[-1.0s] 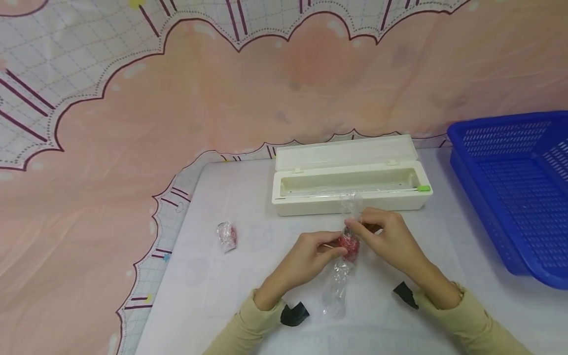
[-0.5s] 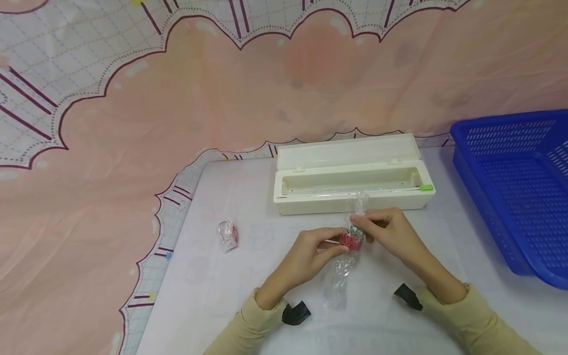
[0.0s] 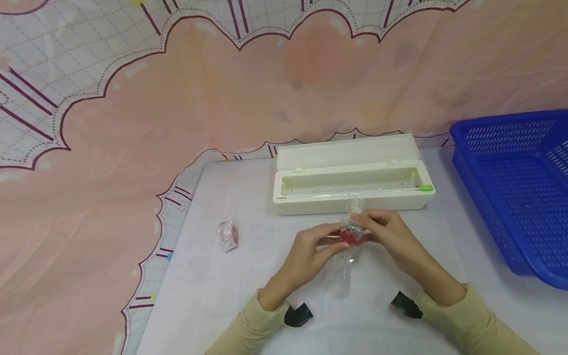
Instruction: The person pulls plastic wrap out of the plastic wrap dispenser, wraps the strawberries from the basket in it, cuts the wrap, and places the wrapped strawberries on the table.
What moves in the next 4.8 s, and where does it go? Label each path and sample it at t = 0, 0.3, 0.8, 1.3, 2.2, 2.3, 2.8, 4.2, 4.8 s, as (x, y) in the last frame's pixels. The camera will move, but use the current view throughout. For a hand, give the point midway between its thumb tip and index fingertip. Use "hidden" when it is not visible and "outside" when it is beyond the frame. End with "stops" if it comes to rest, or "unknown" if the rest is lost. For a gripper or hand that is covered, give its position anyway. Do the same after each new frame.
red strawberry in plastic wrap: (351, 234) (351, 232) (348, 232) (335, 220) (337, 228) (337, 228) (338, 232) (327, 214) (340, 226)
left hand: (343, 238) (343, 237) (340, 234) (327, 223) (327, 227) (329, 227) (330, 235) (318, 218) (334, 230)
right hand: (344, 221) (347, 212) (345, 214) (334, 222) (333, 229) (335, 228) (338, 227) (348, 221) (344, 225)

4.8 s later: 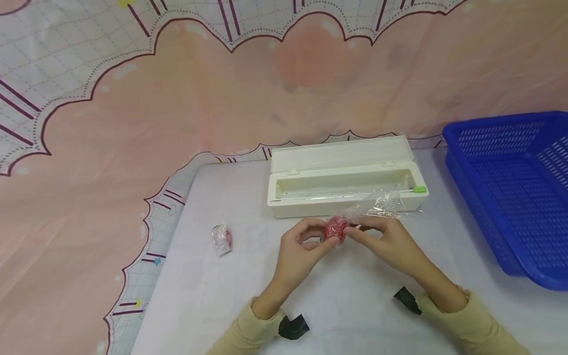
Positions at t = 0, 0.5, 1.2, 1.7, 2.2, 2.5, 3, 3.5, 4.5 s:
red strawberry in plastic wrap: (335, 230) (346, 241) (350, 244) (346, 241) (347, 241) (345, 240) (339, 231) (336, 226) (328, 223)
left hand: (328, 233) (341, 243) (343, 247) (340, 244) (340, 243) (332, 241) (326, 228) (325, 226) (321, 222)
right hand: (338, 228) (344, 227) (351, 224) (338, 225) (340, 225) (338, 230) (340, 227) (339, 228) (328, 228)

